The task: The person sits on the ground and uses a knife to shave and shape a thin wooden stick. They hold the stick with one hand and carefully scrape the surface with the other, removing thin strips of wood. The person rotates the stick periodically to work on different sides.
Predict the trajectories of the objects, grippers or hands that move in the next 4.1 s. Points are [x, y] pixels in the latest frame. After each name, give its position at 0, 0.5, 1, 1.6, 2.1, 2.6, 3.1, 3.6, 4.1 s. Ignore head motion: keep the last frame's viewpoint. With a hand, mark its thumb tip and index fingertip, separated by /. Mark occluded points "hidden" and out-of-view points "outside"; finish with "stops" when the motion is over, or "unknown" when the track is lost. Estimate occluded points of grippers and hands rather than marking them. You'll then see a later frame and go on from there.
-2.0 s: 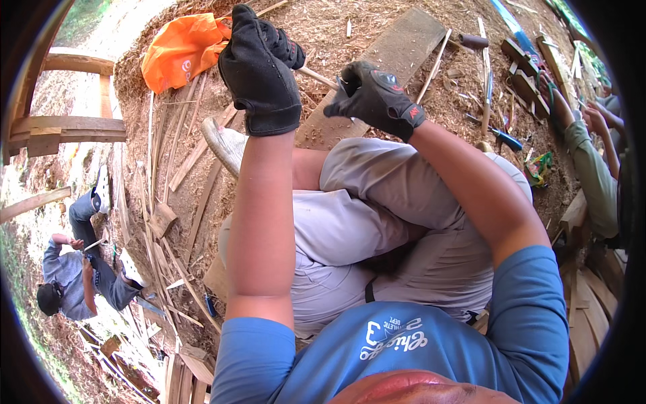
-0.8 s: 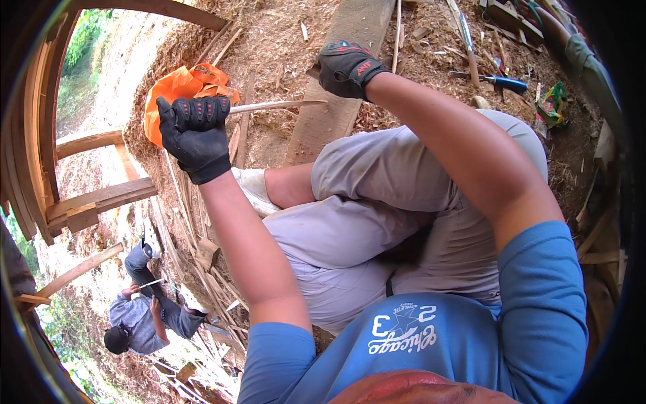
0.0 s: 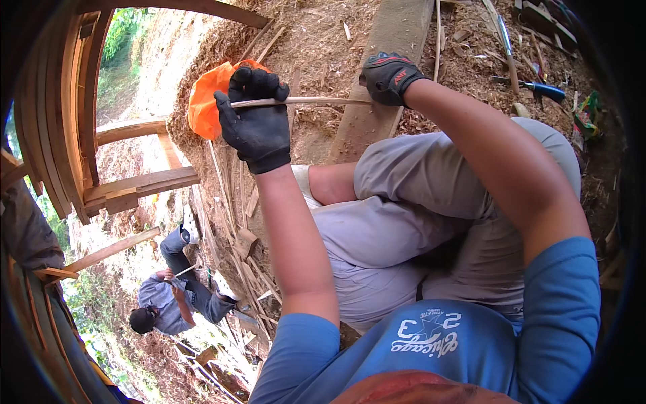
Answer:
thin wooden stick: [301, 100] [303, 101] [304, 99] [306, 97] [301, 100] [293, 99] [291, 97] [288, 87] [292, 86]
small flat brown scraping sheet (sandpaper): hidden hidden hidden hidden hidden [313, 95] [313, 94] [319, 89] [322, 85]
left hand: [213, 95]/[244, 69] [216, 98]/[232, 75] [214, 97]/[234, 92] [224, 88]/[237, 90] [229, 85]/[248, 98] [230, 90]/[257, 100] [227, 88]/[259, 89] [243, 85]/[243, 66] [248, 87]/[246, 79]
right hand: [375, 83]/[373, 77] [375, 82]/[373, 77] [373, 81]/[372, 80] [375, 82]/[374, 77] [362, 88]/[363, 86] [328, 98]/[327, 95] [327, 100]/[328, 94] [329, 94]/[329, 91] [344, 90]/[339, 89]

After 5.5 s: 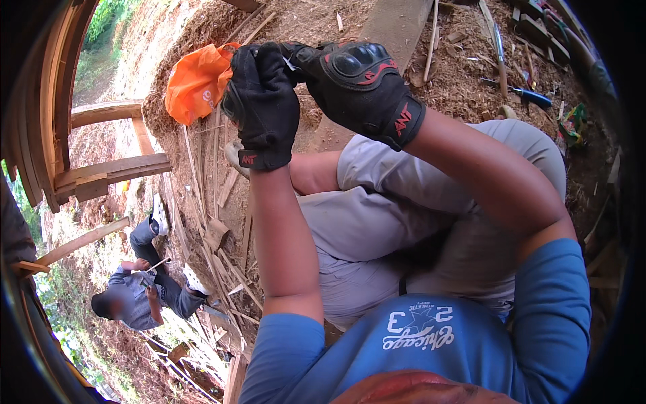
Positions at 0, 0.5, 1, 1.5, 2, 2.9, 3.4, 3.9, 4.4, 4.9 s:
thin wooden stick: hidden [285, 63] [293, 67] [301, 67] [292, 65] [290, 66] [289, 68] [287, 68] stops
small flat brown scraping sheet (sandpaper): [290, 64] [299, 67] [318, 50] [322, 43] [299, 54] [293, 45] [317, 55] [286, 46] [285, 45] [283, 54]
left hand: [273, 47]/[265, 57] [259, 51]/[267, 67] [256, 52]/[266, 68] [263, 49]/[271, 68] [266, 51]/[270, 62] [260, 53]/[266, 67] [257, 60]/[269, 69] [264, 60]/[267, 63] [264, 58]/[267, 64] [259, 59]/[271, 73]
right hand: [317, 72]/[293, 57] [325, 82]/[300, 58] [320, 47]/[318, 55] [322, 51]/[325, 40] [305, 59]/[309, 55] [310, 76]/[295, 63] [331, 77]/[316, 67] [300, 74]/[278, 63] [304, 77]/[281, 65] [307, 68]/[282, 57]

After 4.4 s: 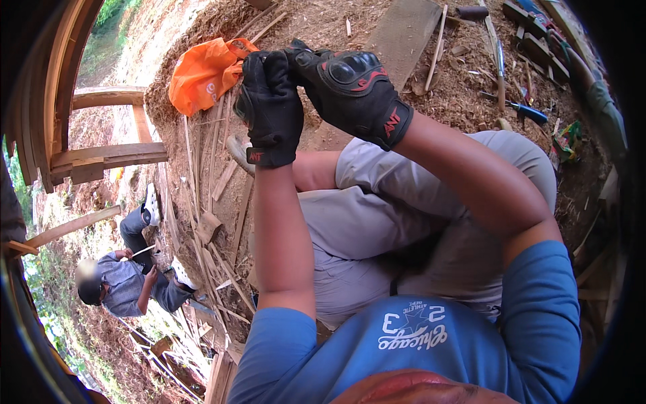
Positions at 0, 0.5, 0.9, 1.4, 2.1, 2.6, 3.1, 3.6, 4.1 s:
thin wooden stick: [296, 69] [294, 69] [295, 73] [304, 72] [312, 75] [317, 77] stops
small flat brown scraping sheet (sandpaper): [299, 46] [295, 54] [293, 61] [327, 68] [295, 64] [347, 67] [341, 65] [318, 58] [343, 74]
left hand: [279, 56]/[280, 63] [274, 56]/[282, 71] [271, 59]/[279, 71] [274, 59]/[281, 72] [280, 58]/[275, 71] [281, 51]/[280, 61] [296, 48]/[282, 45] [282, 52]/[283, 64] [284, 66]/[290, 77]
right hand: [314, 78]/[293, 64] [316, 70]/[294, 57] [312, 75]/[291, 61] [342, 81]/[324, 70] [317, 76]/[296, 63] [357, 65]/[348, 57] [353, 82]/[335, 56] [344, 79]/[312, 58] [360, 92]/[333, 66]

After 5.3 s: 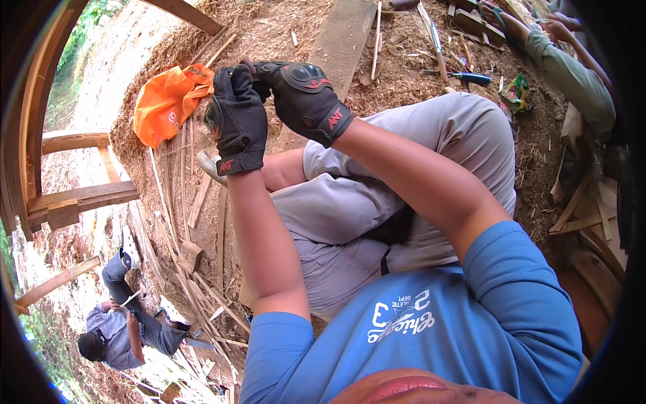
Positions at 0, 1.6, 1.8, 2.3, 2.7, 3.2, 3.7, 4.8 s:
thin wooden stick: hidden [255, 85] [245, 84] [252, 82] [257, 80] [265, 83] [272, 79] [265, 81]
small flat brown scraping sheet (sandpaper): [248, 67] [266, 75] [250, 74] [236, 73] [261, 70] [279, 76] [297, 76] [274, 73]
left hand: [243, 67]/[246, 76] [229, 81]/[232, 86] [229, 79]/[227, 81] [229, 79]/[230, 84] [239, 73]/[239, 77] [239, 70]/[244, 80] [246, 66]/[248, 80] [240, 71]/[243, 81]
right hand: [283, 84]/[254, 67] [284, 85]/[265, 75] [274, 89]/[259, 77] [262, 85]/[247, 75] [293, 85]/[270, 71] [297, 90]/[280, 73] [312, 84]/[297, 76] [295, 87]/[274, 77]

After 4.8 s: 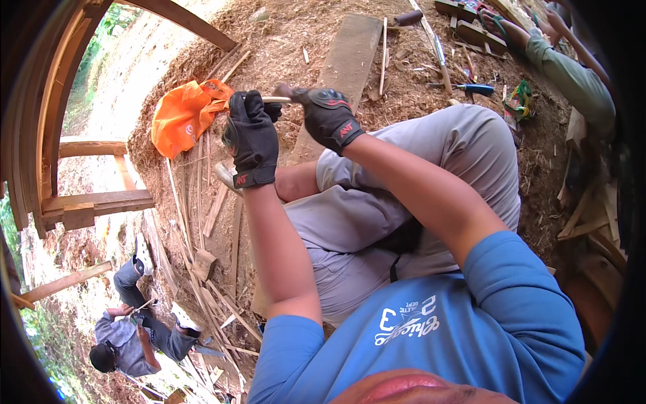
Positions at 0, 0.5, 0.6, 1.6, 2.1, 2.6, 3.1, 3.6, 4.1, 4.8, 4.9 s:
thin wooden stick: [277, 99] [264, 101] [280, 99] [289, 112] [277, 112] [271, 124] [269, 124] [272, 120] stops
small flat brown scraping sheet (sandpaper): [285, 91] [268, 90] [304, 91] [319, 104] [323, 100] [312, 109] [302, 113] [307, 110] [302, 109] [289, 106] [294, 109]
left hand: [253, 90]/[256, 100] [249, 89]/[252, 99] [249, 88]/[254, 98] [269, 99]/[268, 103] [253, 103]/[248, 102] [242, 128]/[241, 126] [250, 119]/[248, 121] [255, 111]/[252, 116] [257, 112]/[257, 116] stops
right hand: [305, 104]/[285, 95] [304, 106]/[279, 88] [316, 104]/[294, 89] [334, 113]/[318, 101] [336, 112]/[325, 100] [323, 112]/[315, 109] [316, 128]/[298, 109] [319, 124]/[301, 109] [311, 120]/[298, 110] [317, 126]/[289, 109] [317, 125]/[291, 108]

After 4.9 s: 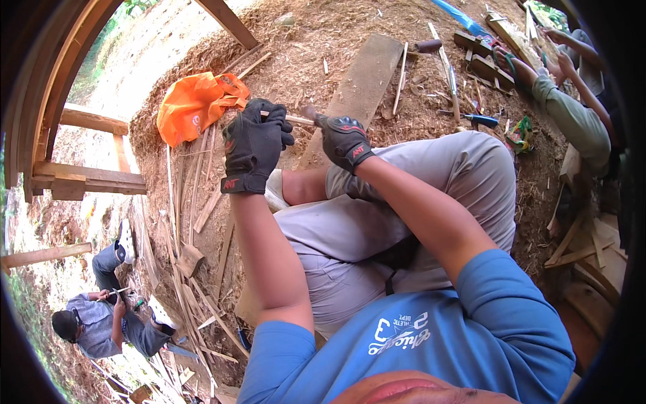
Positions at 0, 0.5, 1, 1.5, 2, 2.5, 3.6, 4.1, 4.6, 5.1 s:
thin wooden stick: [296, 119] [297, 116] [290, 116] [291, 117] [283, 119] [289, 120] [293, 119] [278, 119] [294, 121] [308, 119]
small flat brown scraping sheet (sandpaper): [311, 113] [315, 113] [303, 108] [316, 113] [282, 108] [317, 115] [308, 113] [282, 108] [366, 80] [411, 72]
left hand: [282, 107]/[280, 112] [285, 105]/[282, 111] [278, 105]/[276, 112] [268, 99]/[263, 118] [267, 98]/[257, 130] [259, 94]/[261, 132] [264, 93]/[266, 128] [261, 93]/[261, 127] [261, 94]/[263, 126] [272, 98]/[274, 126]
right hand: [331, 132]/[307, 112] [333, 130]/[310, 112] [323, 130]/[306, 118] [336, 130]/[318, 113] [318, 130]/[296, 113] [327, 132]/[305, 112] [327, 129]/[314, 121] [306, 127]/[288, 106] [389, 99]/[382, 93] [414, 86]/[412, 85]

